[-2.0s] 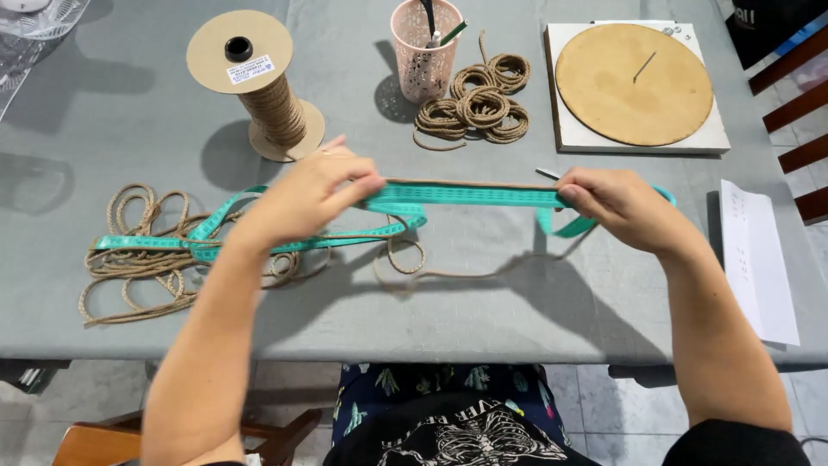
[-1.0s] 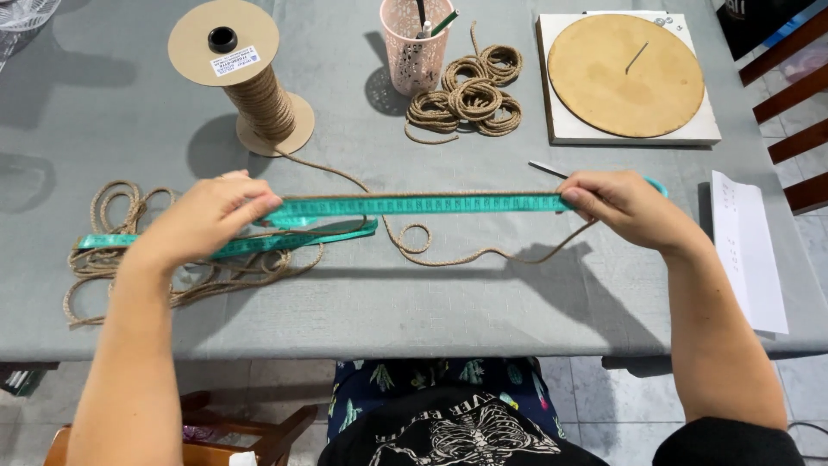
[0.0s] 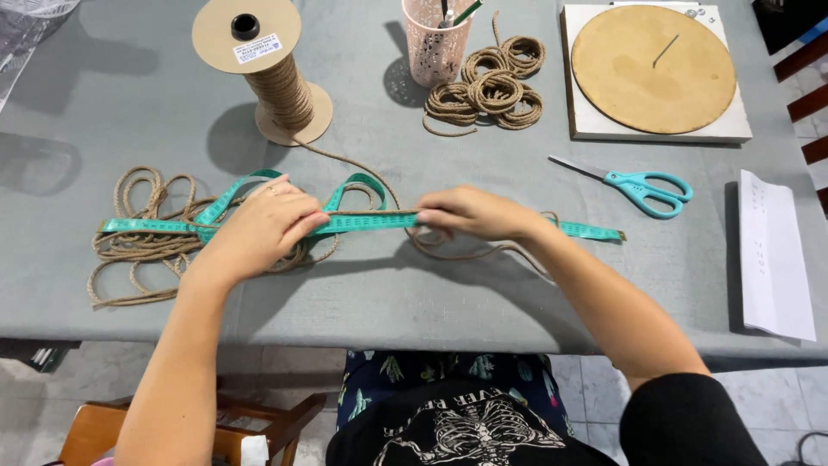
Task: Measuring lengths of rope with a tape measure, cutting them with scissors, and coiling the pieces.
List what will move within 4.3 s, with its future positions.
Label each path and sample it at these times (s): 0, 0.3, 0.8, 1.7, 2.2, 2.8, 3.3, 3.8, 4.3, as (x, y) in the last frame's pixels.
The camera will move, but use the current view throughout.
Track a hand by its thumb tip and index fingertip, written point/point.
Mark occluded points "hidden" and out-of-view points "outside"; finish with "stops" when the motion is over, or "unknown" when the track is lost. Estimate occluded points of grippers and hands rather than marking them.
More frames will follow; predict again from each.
green tape measure: (349, 223) (352, 225) (356, 228) (361, 227) (329, 234) stops
turquoise-handled scissors: (631, 186) (631, 186) (631, 186) (631, 186) (634, 185) (578, 320) (544, 277) (631, 214) (631, 220)
length of brown rope: (369, 212) (374, 217) (376, 221) (381, 241) (376, 246) (371, 248) (368, 250) (345, 257) (341, 257)
left hand: (324, 219)/(314, 225) (320, 223)/(305, 233) (321, 227)/(304, 240) (511, 216)/(503, 211) (508, 219)/(508, 227) (523, 221)/(520, 229) (529, 239)/(530, 241) (453, 220)/(457, 218) (448, 247)/(450, 242)
right hand: (420, 217)/(420, 231) (497, 220)/(494, 234) (507, 224)/(501, 226) (518, 217)/(516, 211) (686, 193)/(647, 175) (567, 337)/(563, 351) (530, 286)/(522, 302) (645, 239)/(643, 209) (469, 193)/(480, 186)

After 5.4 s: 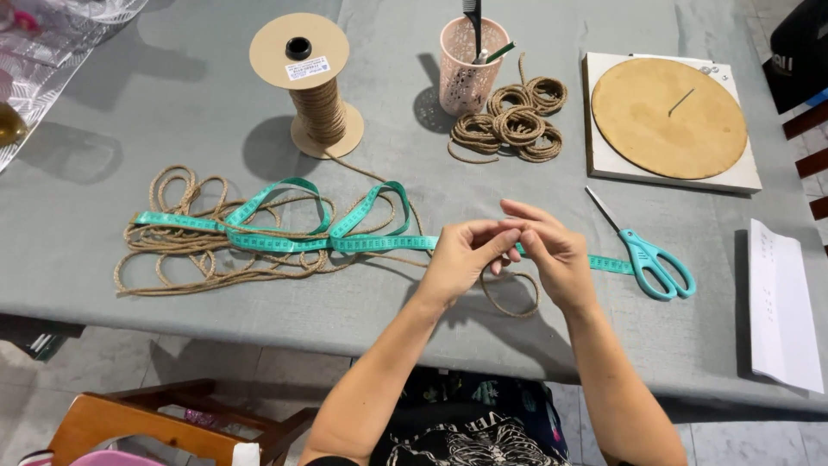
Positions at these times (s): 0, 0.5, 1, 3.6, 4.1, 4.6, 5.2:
green tape measure: (356, 242) (356, 242) (356, 242) hidden (709, 171) stops
length of brown rope: (388, 258) (545, 220) (504, 218) (479, 265) (498, 266) (525, 243) (578, 195)
length of brown rope: (511, 291) (584, 213) (545, 228) (522, 277) (534, 272) (529, 275) (604, 198)
left hand: (519, 233)/(521, 235) (467, 233)/(464, 256) (437, 181)/(431, 207) (427, 263)/(421, 271) (499, 215)/(488, 226) (507, 202)/(498, 221) (420, 173)/(412, 190)
right hand: (521, 231)/(503, 222) (811, 165)/(827, 164) unknown

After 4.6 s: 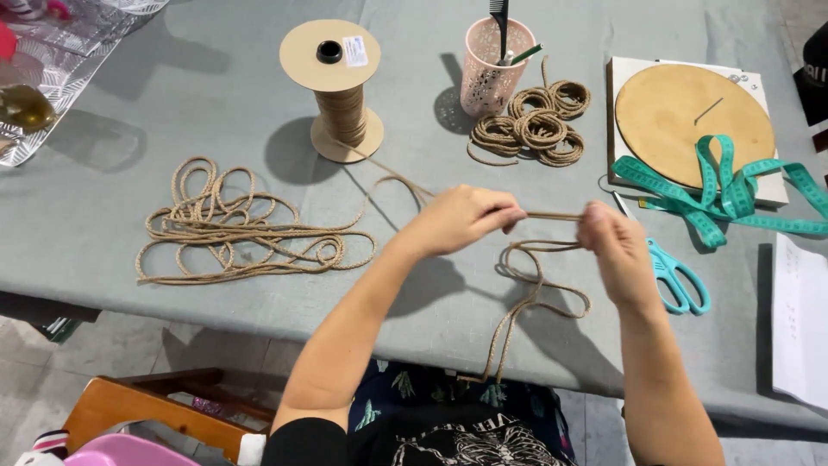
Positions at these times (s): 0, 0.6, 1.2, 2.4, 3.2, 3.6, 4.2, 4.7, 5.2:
turquoise-handled scissors: (664, 265) (664, 265) (664, 265) (664, 265) (664, 265) (664, 265) (679, 264) (587, 322) (524, 254)
length of brown rope: (537, 252) (595, 205) (581, 265) (594, 252) (611, 257) (623, 251) (623, 249) (606, 242) (594, 232)
length of brown rope: (541, 287) (617, 212) (580, 278) (597, 266) (614, 254) (616, 250) (603, 261) (604, 255) (603, 249)
left hand: (520, 211)/(510, 229) (434, 177)/(425, 193) (454, 190)/(444, 207) (468, 206)/(456, 228) (494, 199)/(505, 201) (497, 218)/(507, 223) (479, 225)/(502, 219) (482, 225)/(506, 214) (473, 214)/(498, 193)
right hand: (593, 206)/(586, 247) outside (568, 221)/(600, 245) (654, 220)/(652, 251) (509, 206)/(514, 229) (507, 207)/(503, 230) (695, 301)/(703, 256) (567, 344)/(570, 339) (513, 272)/(521, 285)

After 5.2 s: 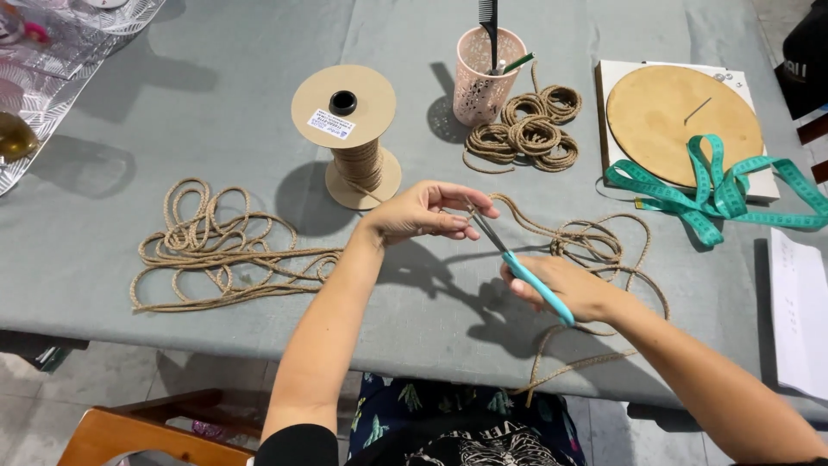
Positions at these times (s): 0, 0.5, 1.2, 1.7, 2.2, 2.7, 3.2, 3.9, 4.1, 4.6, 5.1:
turquoise-handled scissors: (520, 269) (501, 255) (688, 284) stops
length of brown rope: (589, 249) (583, 250) (604, 243) stops
length of brown rope: (595, 252) (594, 255) (591, 261) (594, 247) (566, 259) (511, 277) (518, 273) (518, 287) (512, 277) (570, 273) (703, 267)
left hand: (465, 226)/(489, 203) (468, 228)/(492, 204) (475, 235)/(493, 210) (482, 221)/(479, 243) (493, 239)/(498, 266) (517, 263)/(514, 284) (513, 278)/(516, 297) (518, 295)/(521, 312) (512, 282)/(512, 298) (564, 261)/(555, 287) (626, 315)/(639, 291)
right hand: (509, 282)/(517, 293) (489, 265)/(504, 280) (699, 297)/(700, 268) (502, 217)/(490, 215) (512, 281)/(514, 285) (510, 307)/(515, 309) (541, 253)/(537, 263) (532, 270)/(528, 277) (526, 285)/(521, 288) (577, 281)/(566, 271) (743, 253)/(696, 239)

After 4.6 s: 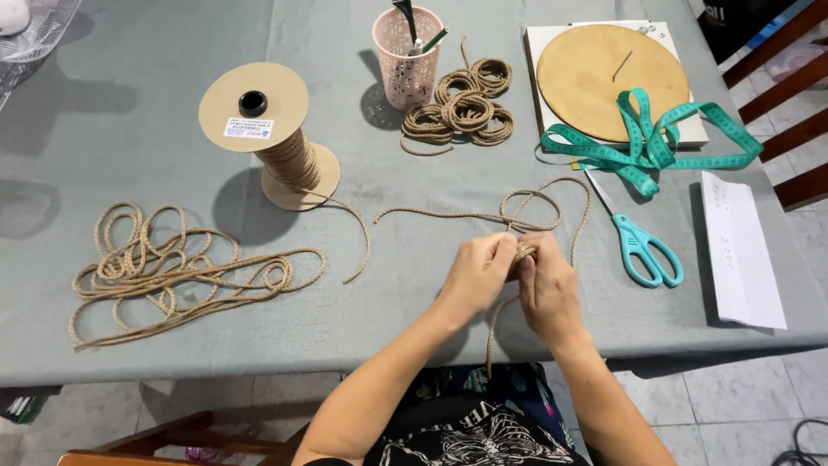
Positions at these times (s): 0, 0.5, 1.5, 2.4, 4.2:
length of brown rope: (530, 211) (530, 211) (460, 206) (435, 214) (482, 210)
length of brown rope: (521, 251) (649, 225) (562, 234) stops
left hand: (513, 240)/(508, 267) (586, 283)/(596, 257) (367, 295)/(341, 281) (421, 216)/(426, 209) (388, 210)/(392, 217)
right hand: (526, 258)/(517, 250) (680, 208)/(639, 199) (369, 212)/(369, 198) (429, 221)/(424, 224) (762, 122)/(746, 116)

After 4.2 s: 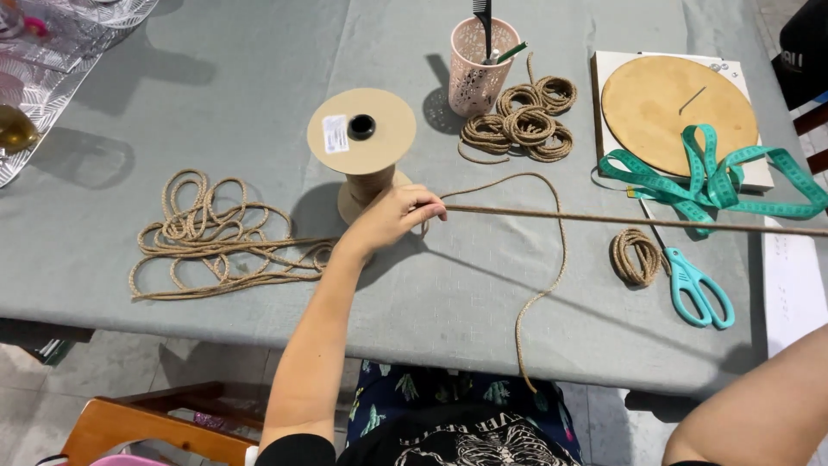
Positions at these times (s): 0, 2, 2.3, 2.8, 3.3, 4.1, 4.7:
length of brown rope: (556, 215) (544, 240) (513, 251) (523, 252) (572, 244) (567, 239) (570, 238)
left hand: (443, 207)/(444, 214) (437, 202)/(435, 214) (467, 204)/(463, 217) (459, 201)/(459, 215) (423, 208)/(426, 204) (502, 221)/(511, 215) (480, 231)/(512, 208)

